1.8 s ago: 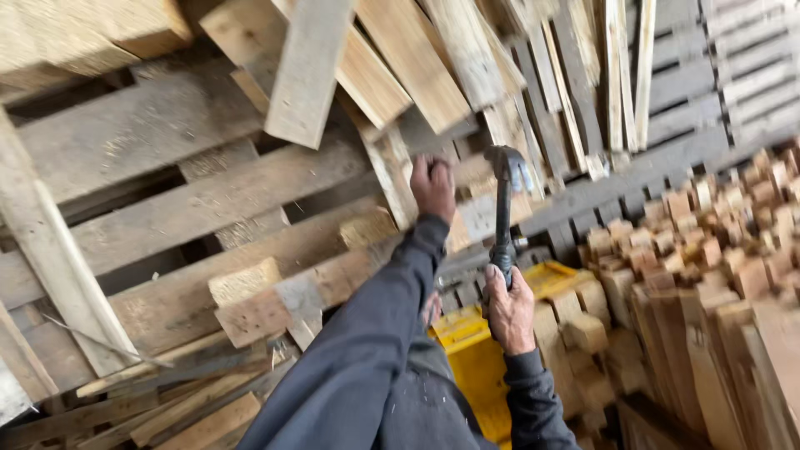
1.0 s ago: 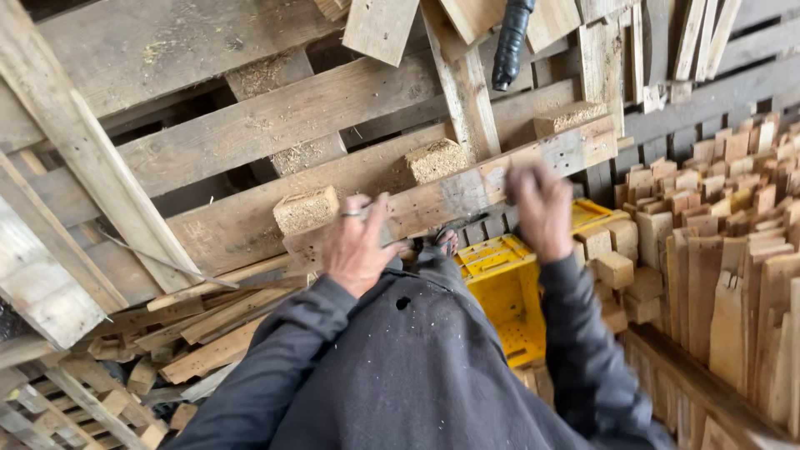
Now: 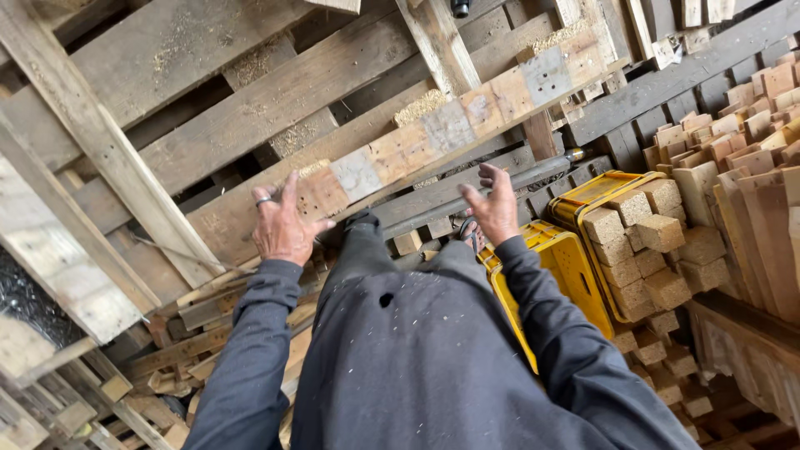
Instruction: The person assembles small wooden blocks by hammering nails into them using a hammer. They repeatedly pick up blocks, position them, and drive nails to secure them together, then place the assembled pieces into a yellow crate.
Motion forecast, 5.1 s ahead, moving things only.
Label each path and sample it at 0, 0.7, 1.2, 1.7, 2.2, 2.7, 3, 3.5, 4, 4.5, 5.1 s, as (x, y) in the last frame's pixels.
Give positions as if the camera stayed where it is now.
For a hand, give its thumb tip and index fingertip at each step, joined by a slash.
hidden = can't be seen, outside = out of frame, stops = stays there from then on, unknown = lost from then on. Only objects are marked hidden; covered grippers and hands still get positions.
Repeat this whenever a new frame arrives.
claw hammer with black grip: (460, 6) (460, 6) (460, 6) (460, 6) (460, 6) (460, 6) (460, 6) (460, 6) outside outside (483, 196)
small bunch of steel nails: hidden hidden hidden hidden hidden hidden hidden hidden (411, 142) (413, 127) (441, 117)
left hand: (334, 225)/(293, 171) (325, 235)/(295, 179) (366, 230)/(326, 162) (424, 182)/(410, 129) (428, 175)/(413, 124) (431, 174)/(416, 123) (449, 181)/(425, 109) (381, 148)/(391, 140) (400, 120)/(409, 121) (432, 116)/(433, 115) (453, 116)/(448, 109)
right hand: (454, 178)/(481, 152) (409, 165)/(473, 137) (406, 171)/(471, 134) (422, 165)/(469, 134) (417, 165)/(467, 135) (421, 166)/(476, 131) (444, 204)/(476, 176) (476, 239)/(481, 232) outside (520, 34)/(523, 30) (472, 236)/(478, 238)

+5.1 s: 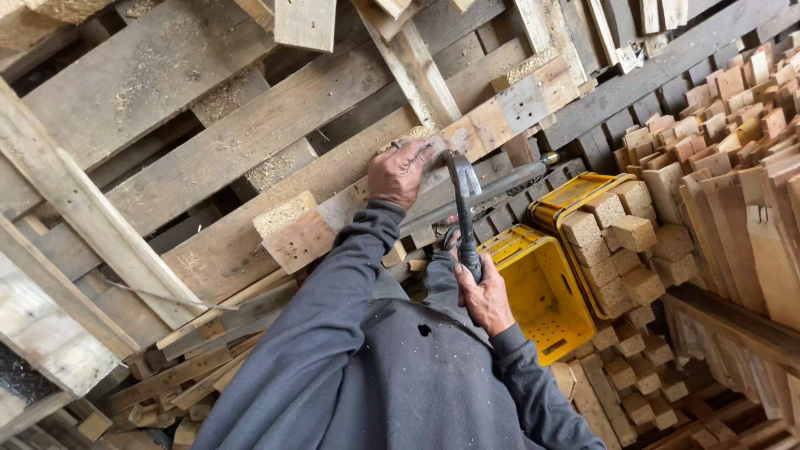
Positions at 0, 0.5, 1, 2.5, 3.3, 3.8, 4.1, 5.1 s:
claw hammer with black grip: (465, 222) (483, 210) (636, 279) hidden (486, 196) (470, 203) (464, 220) (685, 366)
small bunch of steel nails: (419, 153) (426, 148) hidden hidden hidden (391, 186) (394, 164) hidden
left hand: (431, 152)/(426, 145) (438, 148)/(435, 138) (383, 111)/(381, 95) (382, 104)/(382, 96) (390, 96)/(392, 92) (391, 151)/(393, 160) (406, 164)/(399, 143) (357, 125)/(348, 97)
right hand: (456, 266)/(462, 267) (471, 256)/(474, 262) (513, 270)/(508, 257) outside/(792, 291) (487, 234)/(490, 248) (466, 242)/(461, 246) (454, 254)/(453, 245) (558, 301)/(528, 290)

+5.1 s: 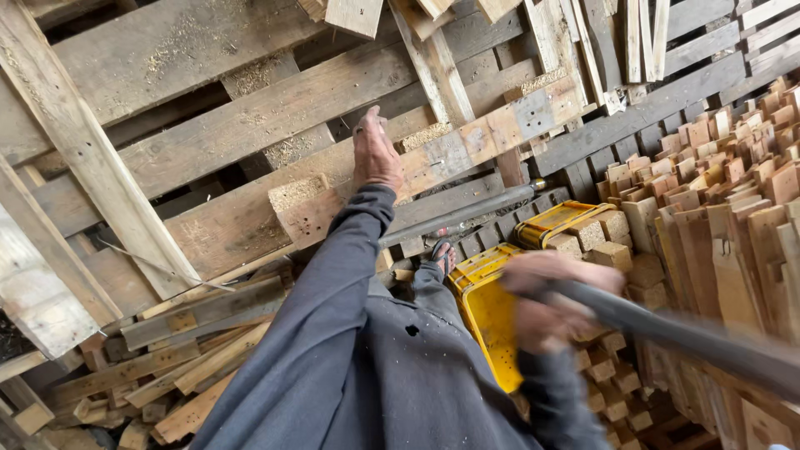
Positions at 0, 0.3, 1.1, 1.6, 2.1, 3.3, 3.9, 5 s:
claw hammer with black grip: (675, 335) (625, 253) (481, 223) (573, 226) (496, 204) (326, 125) (317, 129) (317, 129)
left hand: (374, 123)/(370, 96) (383, 127)/(379, 110) (384, 124)/(380, 114) (381, 112)/(370, 97) (431, 185)/(405, 156) (322, 236)/(291, 184) (308, 223)/(291, 169) (326, 224)/(287, 170)
right hand: (561, 285)/(530, 279) (604, 257)/(574, 248) (464, 244)/(462, 253) (488, 231)/(491, 236) (477, 238)/(479, 248) (374, 177)/(382, 146) (346, 226)/(307, 170) (340, 226)/(301, 172)

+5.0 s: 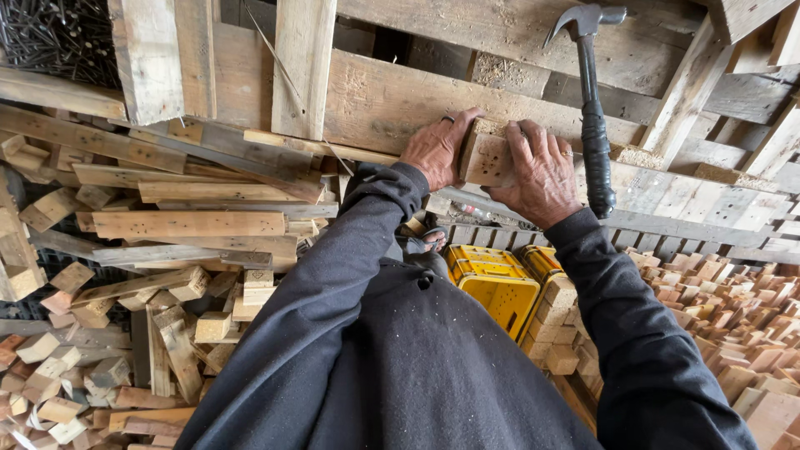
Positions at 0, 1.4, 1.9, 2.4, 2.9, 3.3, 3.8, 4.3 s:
claw hammer with black grip: (591, 106) (591, 106) (604, 95) (551, 246) (543, 244) (544, 230) (554, 245) (527, 236)
chipboard block: (485, 130) (507, 131) stops
small bunch of steel nails: hidden hidden (452, 185) (498, 146) (495, 155) (497, 153) hidden hidden
left hand: (467, 177)/(486, 106) (433, 151)/(418, 117) (449, 169)/(455, 167) (519, 145)/(512, 139) (511, 154)/(508, 148) (518, 147)/(514, 146) (476, 111)/(466, 106) (474, 130)/(461, 117)
right hand: (489, 193)/(508, 122) (519, 177)/(561, 124) (589, 119)/(603, 126) (533, 267)/(523, 276) (519, 278)/(514, 289) (531, 264)/(525, 275) (533, 277)/(521, 280) (511, 260)/(507, 269)

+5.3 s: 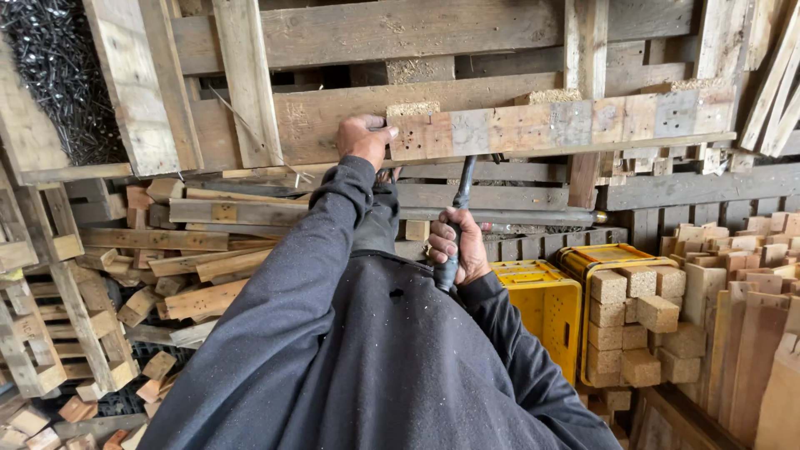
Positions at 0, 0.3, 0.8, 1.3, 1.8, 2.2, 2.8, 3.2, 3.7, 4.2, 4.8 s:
claw hammer with black grip: (460, 206) (464, 206) (497, 216) (490, 172) (486, 162) (537, 171) (634, 188) (580, 164) (471, 155) (434, 127) (468, 149)
left hand: (396, 128)/(386, 120) (399, 128)/(386, 116) (377, 93)/(376, 102) (375, 93)/(359, 88) (374, 91)/(360, 85) (378, 95)/(365, 90) (373, 91)/(366, 88) (369, 89)/(366, 87) (299, 88)/(292, 80) (117, 108)/(104, 91) (34, 101)/(34, 105)
right hand: (453, 205)/(447, 218) (459, 209)/(453, 221) (495, 260)/(495, 273) (500, 193)/(501, 213) (519, 182)/(508, 209) (763, 156)/(689, 146) (543, 182)/(542, 178) (524, 213)/(522, 208) (474, 192)/(477, 207) (450, 169)/(457, 181) (471, 206)/(470, 215)

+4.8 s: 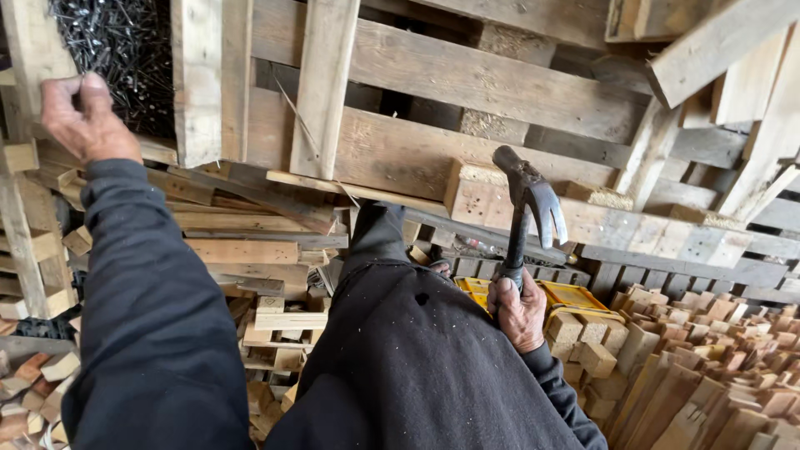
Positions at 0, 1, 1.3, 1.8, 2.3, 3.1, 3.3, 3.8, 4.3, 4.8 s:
claw hammer with black grip: (519, 231) (517, 266) (502, 265) (498, 271) (508, 269) (776, 390) (691, 443) outside (605, 325) (488, 228)
left hand: (87, 59)/(87, 65) (480, 187)/(472, 187) (482, 188)/(475, 182) (479, 201)/(476, 194) (454, 216)/(466, 143) (452, 211)/(463, 140) (455, 211)/(466, 142) (453, 209)/(462, 142) (448, 215)/(458, 147) (441, 231)/(452, 158)
right hand: (503, 279)/(496, 280) (494, 302)/(492, 299) (491, 293)/(485, 292) (493, 307)/(491, 309) (501, 301)/(501, 302) (734, 375)/(678, 348) (602, 340)/(570, 330) (688, 405)/(663, 375) (538, 321)/(530, 307) (485, 255)/(486, 264)

